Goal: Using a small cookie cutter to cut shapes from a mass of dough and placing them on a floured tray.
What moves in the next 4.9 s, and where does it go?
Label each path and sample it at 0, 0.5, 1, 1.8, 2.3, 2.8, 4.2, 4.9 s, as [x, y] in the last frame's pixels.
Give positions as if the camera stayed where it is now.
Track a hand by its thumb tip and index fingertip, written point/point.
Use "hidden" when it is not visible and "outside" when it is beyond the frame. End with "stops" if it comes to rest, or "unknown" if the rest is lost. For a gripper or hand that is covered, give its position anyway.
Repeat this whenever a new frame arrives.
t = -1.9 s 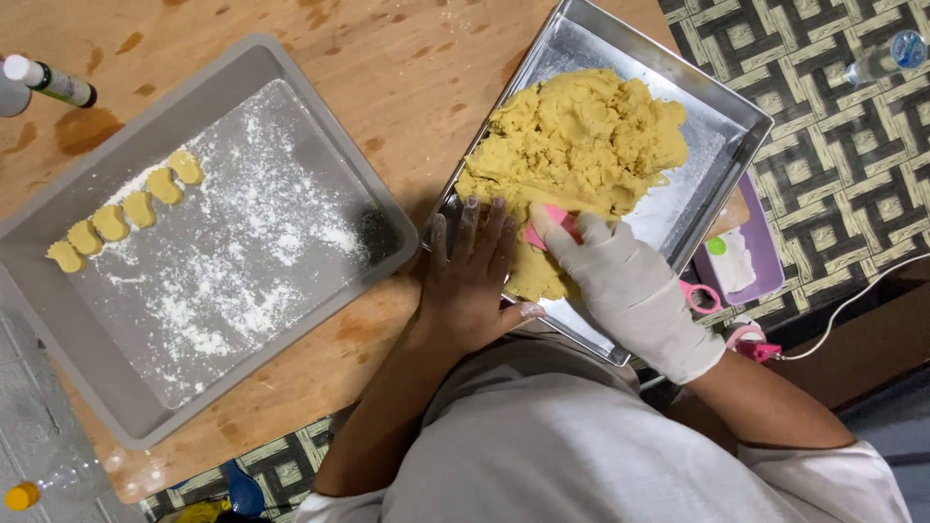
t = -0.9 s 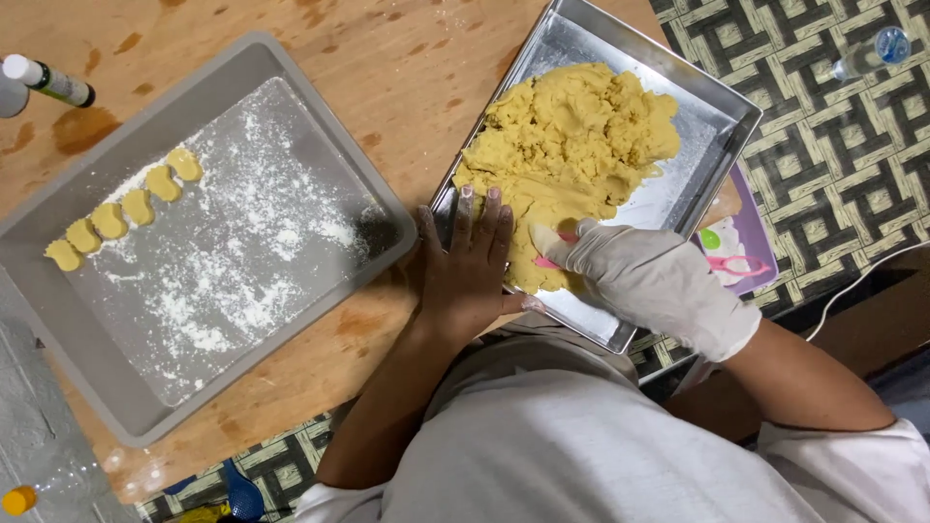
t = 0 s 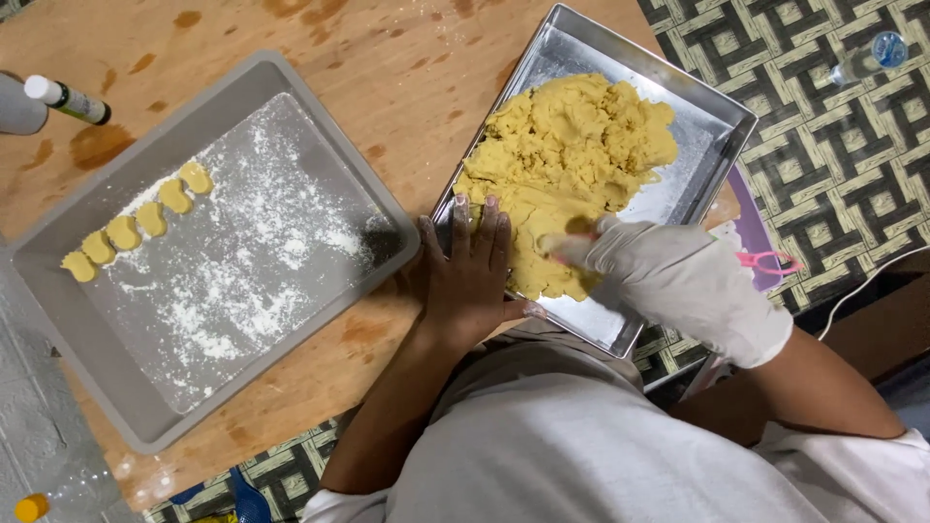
pink plastic spatula: [666, 251] [624, 257] [639, 257] [644, 286] [642, 286] [640, 236] [626, 222] [625, 221]
right hand: [595, 259]/[565, 210] [576, 257]/[524, 221] [569, 269]/[545, 225] [596, 288]/[546, 249] [608, 271]/[550, 241] [564, 258]/[530, 204] [521, 215]/[563, 248] [539, 190]/[563, 225]

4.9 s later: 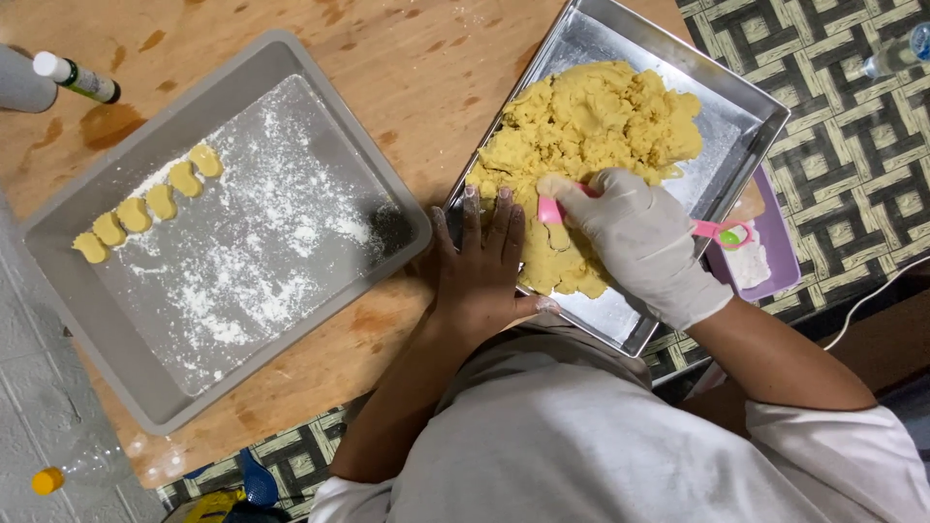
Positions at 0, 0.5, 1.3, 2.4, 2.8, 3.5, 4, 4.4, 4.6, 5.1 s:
pink plastic spatula: [644, 218] [647, 214] [742, 249] [674, 255] [677, 254] [685, 278] [670, 288] [675, 254] [677, 247] [672, 258]
left hand: [556, 304]/[519, 209] [555, 302]/[517, 209] [550, 308]/[520, 209] [549, 306]/[524, 210] [536, 307]/[524, 208] stops
right hand: [556, 184]/[579, 220] [553, 180]/[578, 220] [635, 250]/[618, 197] [591, 243]/[575, 191] [593, 238]/[583, 193] [595, 268]/[602, 235] [576, 275]/[591, 226] [593, 273]/[610, 222] [596, 269]/[610, 218] [596, 282]/[604, 230]

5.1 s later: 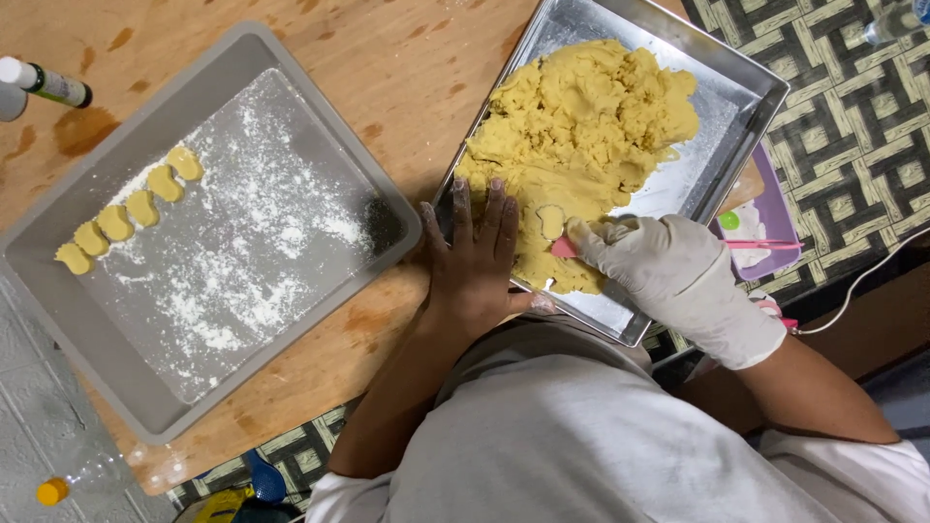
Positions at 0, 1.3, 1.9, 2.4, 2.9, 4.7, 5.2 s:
pink plastic spatula: [671, 244] [660, 261] [640, 264] [671, 270] [661, 249] [612, 241] [612, 241]
left hand: [534, 293]/[513, 199] [528, 297]/[513, 199] [533, 300]/[515, 199] [533, 296]/[517, 199] [565, 295]/[526, 209] [581, 243]/[586, 246] [597, 247]/[605, 230]
right hand: [594, 271]/[601, 217] [594, 279]/[586, 232] [571, 285]/[558, 254] [568, 267]/[608, 266] [620, 252]/[602, 171] [572, 165]/[623, 88] [590, 130]/[597, 122]

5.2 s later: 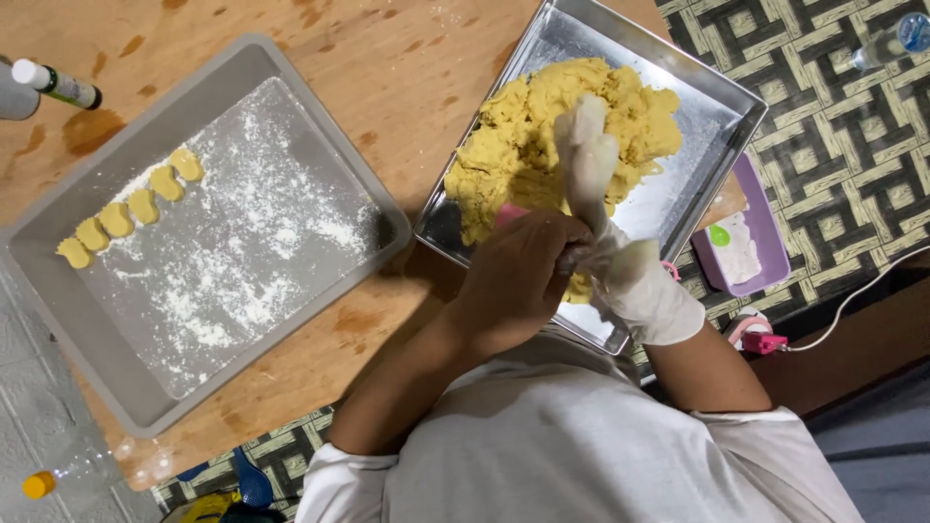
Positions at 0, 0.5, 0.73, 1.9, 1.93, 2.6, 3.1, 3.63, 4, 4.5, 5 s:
left hand: [575, 252]/[583, 236] [569, 221]/[584, 195] [582, 219]/[585, 216] [552, 190]/[553, 215] [546, 188]/[550, 213] [569, 201]/[582, 212] [555, 200]/[564, 176] [573, 218]/[579, 197] [582, 236]/[583, 237] [594, 246]/[600, 249] [568, 230]/[570, 228]
right hand: [582, 145]/[588, 137] [581, 206]/[579, 178] [604, 190]/[562, 152] [701, 209]/[572, 132] [698, 213]/[569, 142] [614, 203]/[577, 93] [560, 192]/[555, 162] [576, 222]/[551, 178] [669, 216]/[575, 182] [621, 213]/[578, 179] [657, 223]/[579, 175]

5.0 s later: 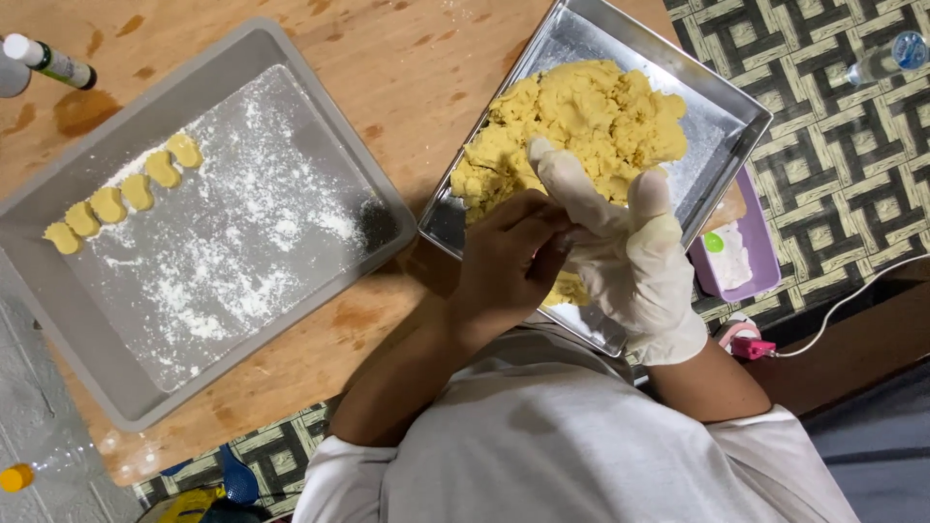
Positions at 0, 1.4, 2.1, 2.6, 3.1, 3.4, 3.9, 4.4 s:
pink plastic spatula: [591, 247] [591, 247] [591, 247] [591, 247] [591, 247] [591, 247] [601, 256] [649, 221]
left hand: [575, 228]/[576, 227] [586, 222]/[582, 214] [581, 239]/[575, 237] [590, 268]/[616, 256] [575, 271]/[594, 273] [578, 279]/[595, 277] [517, 215]/[528, 202] [491, 216]/[512, 195]
right hand: [665, 224]/[590, 174] [639, 208]/[633, 159] [613, 209]/[625, 147] [578, 249]/[641, 116] [596, 166]/[602, 118] [612, 133]/[592, 123] [616, 214]/[602, 190] [669, 251]/[627, 202]

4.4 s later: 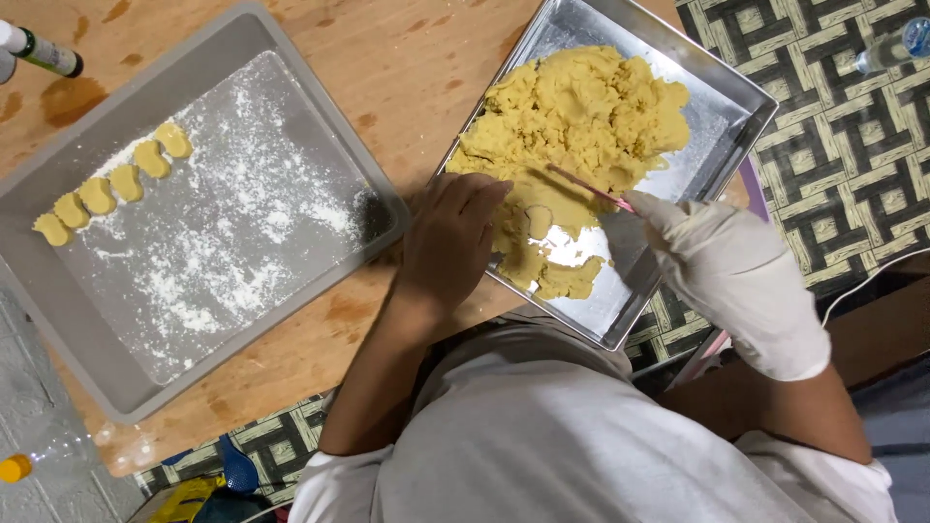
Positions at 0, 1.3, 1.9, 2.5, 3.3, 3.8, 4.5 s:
pink plastic spatula: [650, 215] [642, 271] [653, 264] [644, 269] [633, 271] [628, 269] [639, 270]
left hand: [487, 210]/[508, 188] [504, 230]/[533, 212] [498, 235]/[540, 211] [498, 234]/[538, 203] [492, 235]/[537, 201] [502, 232]/[535, 201] [513, 232]/[529, 206]
right hand: [670, 246]/[627, 195] [593, 251]/[623, 295] [604, 243]/[633, 279] [642, 273]/[599, 243] [600, 268]/[641, 257] [619, 270]/[604, 248] [627, 263]/[612, 224]

